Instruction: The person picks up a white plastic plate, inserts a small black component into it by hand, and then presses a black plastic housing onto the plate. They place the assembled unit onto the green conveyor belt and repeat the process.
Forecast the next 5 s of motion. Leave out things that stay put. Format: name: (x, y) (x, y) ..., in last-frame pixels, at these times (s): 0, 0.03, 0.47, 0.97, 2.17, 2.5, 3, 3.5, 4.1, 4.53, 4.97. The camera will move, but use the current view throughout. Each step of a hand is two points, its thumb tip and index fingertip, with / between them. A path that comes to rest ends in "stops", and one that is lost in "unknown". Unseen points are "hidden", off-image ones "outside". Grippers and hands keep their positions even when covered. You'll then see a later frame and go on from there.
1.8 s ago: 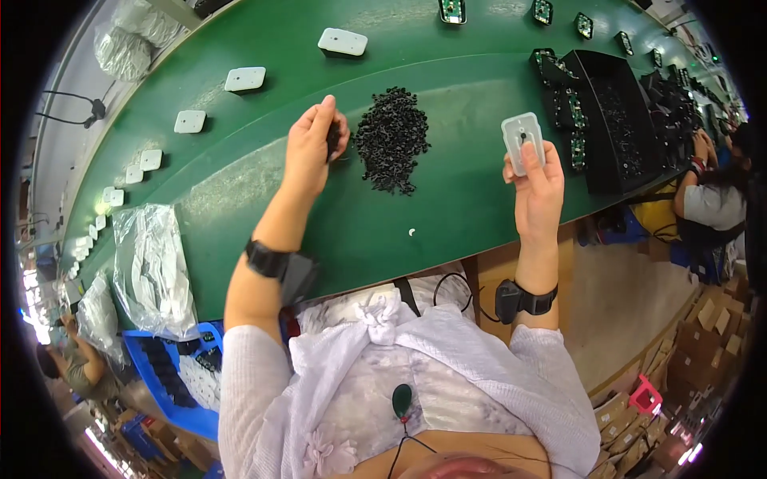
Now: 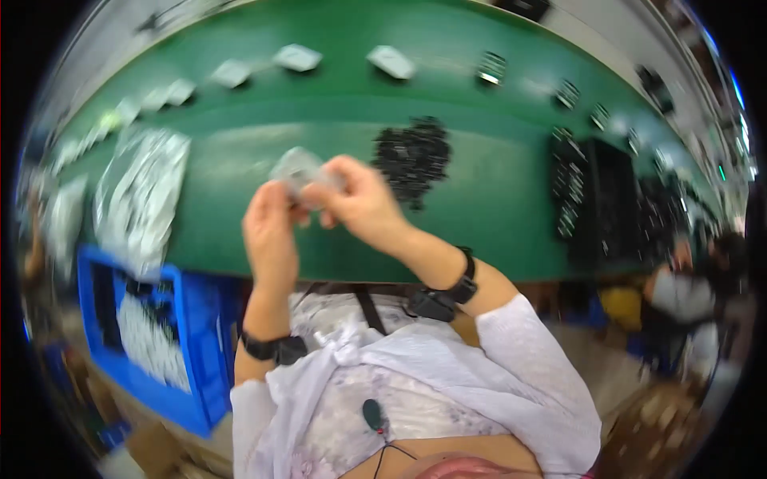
white plastic plate: (300, 175) (294, 180) (255, 184) (258, 199) (258, 199) (265, 193) (277, 183) (278, 109) (264, 111) (310, 87) (307, 74)
black housing with circuit board: (563, 139) (563, 139) (563, 139) (559, 134) (267, 207) (273, 211) (263, 169) (265, 95) (265, 106) (311, 98) (304, 85)
left hand: (275, 182)/(294, 185) (268, 183)/(286, 186) (242, 165)/(243, 169) (263, 204)/(244, 171) (252, 223)/(252, 191) (252, 227)/(267, 201) (272, 203)/(272, 190) (259, 175)/(268, 162) (243, 141)/(244, 127) (161, 204)/(159, 193) (151, 218)/(141, 210)
right hand: (309, 186)/(313, 181) (303, 194)/(308, 186) (507, 94)/(527, 91) (550, 133)/(555, 108) (295, 220)/(276, 192) (293, 220)/(276, 197) (280, 179)/(281, 152) (283, 112)/(281, 83) (268, 101)/(260, 88) (310, 82)/(307, 73) (319, 67)/(317, 53)

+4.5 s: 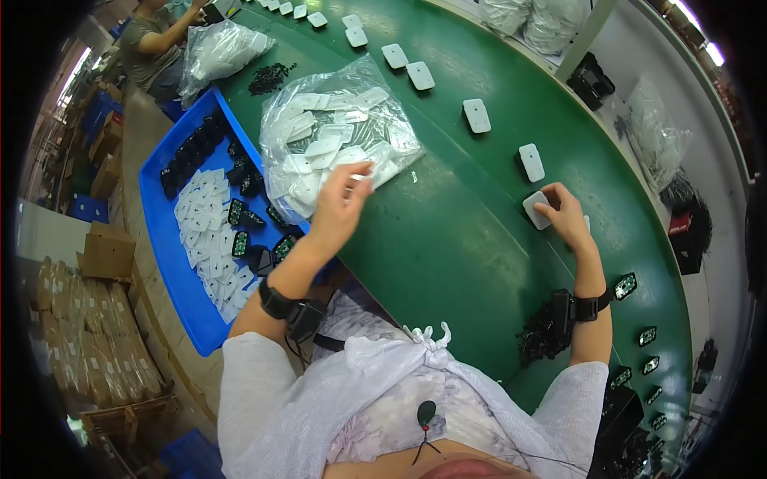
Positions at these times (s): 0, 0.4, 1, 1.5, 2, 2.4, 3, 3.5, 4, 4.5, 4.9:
white plastic plate: (538, 210) (546, 199) (512, 170) stops
black housing with circuit board: (532, 219) (538, 205) (502, 179) stops
white plastic plate: hidden hidden (298, 106) (473, 299) (475, 318) (477, 309) (496, 303) (508, 300) (501, 276) stops
small black component: hidden hidden hidden hidden hidden (552, 348) (564, 341) (555, 314) (510, 277) (496, 279) (490, 279)
left hand: (367, 180)/(370, 165) (321, 151)/(317, 135) (297, 121)/(299, 119) (461, 299)/(475, 277) (470, 317)/(485, 291) (469, 298)/(475, 288) (488, 286)/(499, 281) (500, 289)/(504, 288) (490, 277)/(503, 267) (486, 277)/(495, 267) (485, 280)/(488, 278)
right hand: (539, 202)/(541, 191) (553, 199)/(559, 184) (624, 347)/(625, 338) (581, 420)/(586, 419) (537, 358)/(551, 355) (551, 350)/(555, 353) (562, 345)/(564, 343) (560, 315)/(564, 313) (515, 283)/(517, 277) (500, 288)/(504, 286) (495, 288)/(500, 289)

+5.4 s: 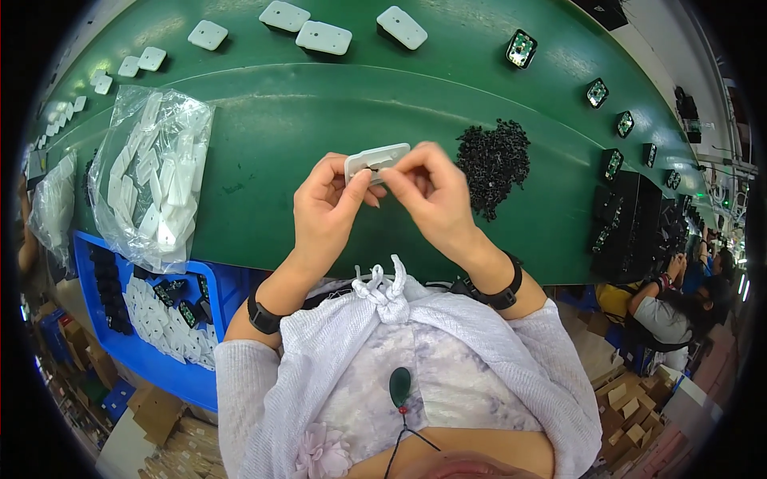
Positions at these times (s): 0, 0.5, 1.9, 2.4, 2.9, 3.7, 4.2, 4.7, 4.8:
white plastic plate: (376, 163) (391, 175) (328, 153) (328, 153) (328, 153) (328, 153) hidden hidden hidden
black housing with circuit board: (520, 49) (520, 49) (351, 139) (330, 153) (351, 123) (352, 151) stops
left hand: (365, 173)/(367, 170) (370, 180)/(380, 168) (312, 162)/(314, 121) (305, 163)/(324, 129) (306, 148)/(302, 113) (340, 143)/(320, 125) (345, 142)/(340, 110) (351, 139)/(344, 115) (352, 131)/(346, 108)
right hand: (387, 176)/(402, 167) (387, 181)/(401, 172) (373, 152)/(360, 123) (356, 159)/(333, 136) (374, 135)/(359, 105) (392, 143)/(365, 117) (364, 163)/(351, 124) (370, 161)/(358, 125) (380, 154)/(359, 126)

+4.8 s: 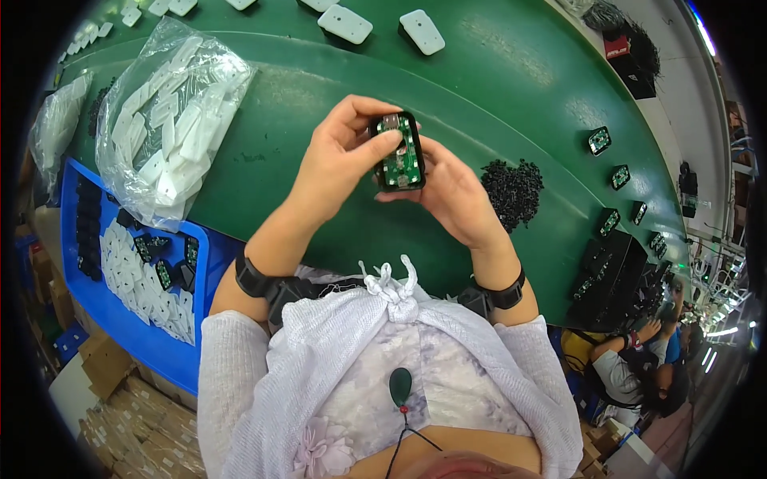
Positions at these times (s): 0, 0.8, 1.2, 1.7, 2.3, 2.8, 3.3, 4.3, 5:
white plastic plate: hidden hidden (377, 138) (415, 147) (477, 63) (474, 47) stops
black housing with circuit board: (398, 152) (359, 144) (378, 125) (413, 125) (465, 60) (459, 56) stops
white plastic plate: hidden hidden hidden hidden hidden hidden (175, 126) (446, 179) (429, 190)
small black component: hidden hidden hidden hidden hidden hidden hidden (524, 179) (444, 177)
left hand: (399, 135)/(398, 111) (335, 153)/(363, 129) (362, 144)/(365, 115) (394, 152)/(395, 148) (211, 100)/(204, 91) (178, 116)/(161, 132) (188, 124)/(187, 117) (432, 167)/(444, 163) (431, 179)/(435, 172)
right hand: (420, 164)/(402, 131) (396, 164)/(377, 138) (406, 130)/(398, 104) (422, 138)/(425, 106) (487, 58)/(486, 49) (500, 48)/(498, 47) (532, 177)/(543, 167) (527, 179)/(522, 180) (456, 179)/(459, 170)

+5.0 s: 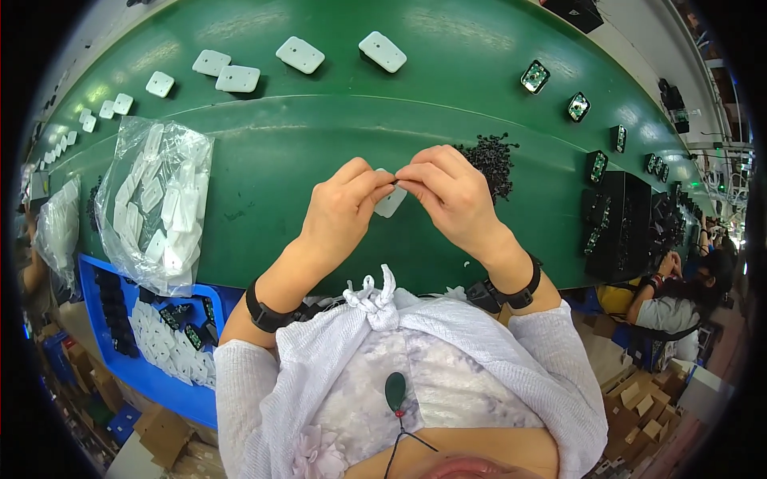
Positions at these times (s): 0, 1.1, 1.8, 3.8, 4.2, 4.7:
white plastic plate: (388, 198) (359, 156) (341, 183) (243, 177) hidden hidden
left hand: (387, 187)/(388, 179) (342, 176)/(347, 169) (335, 199)/(327, 200) (234, 180)/(245, 181) (221, 175)/(218, 179) (212, 172)/(211, 177)
right hand: (408, 179)/(406, 170) (371, 184)/(376, 180) (346, 193)/(352, 175) (398, 263)/(390, 244) (645, 239)/(653, 232) (646, 229)/(652, 216)

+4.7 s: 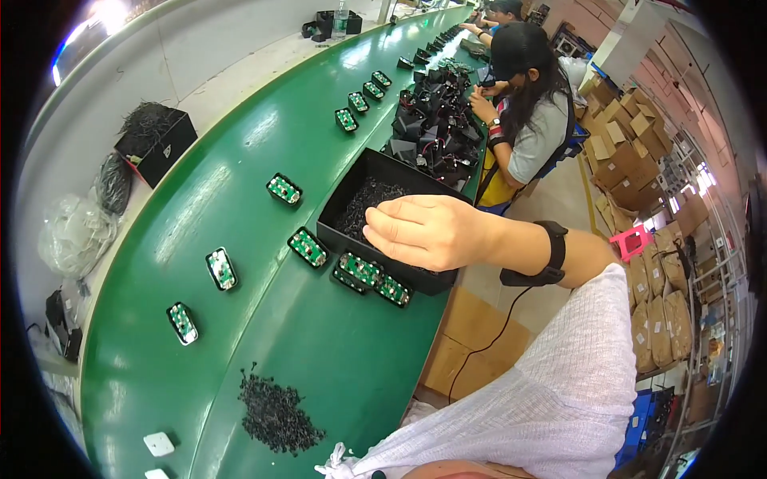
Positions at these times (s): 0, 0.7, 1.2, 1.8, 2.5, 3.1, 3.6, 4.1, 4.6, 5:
white plastic plate: hidden hidden hidden hidden hidden outside outside (241, 473) (244, 472) outside
black housing with circuit board: (182, 323) (182, 323) (182, 323) (182, 323) (182, 323) (182, 323) (182, 323) (182, 323) (206, 436) outside
left hand: outside outside (200, 476)/(202, 476) (183, 439)/(184, 439) (180, 409)/(180, 407) outside outside/(248, 472) (238, 466)/(214, 458) (259, 478)/(224, 471) outside/(220, 478)
right hand: (395, 239)/(376, 229) (346, 208)/(332, 203) (367, 190)/(360, 188) (348, 225)/(334, 216) (387, 259)/(376, 251) (410, 317)/(393, 315) (323, 360)/(312, 361) (162, 327)/(163, 291) (217, 414)/(193, 403) (250, 471)/(224, 472)

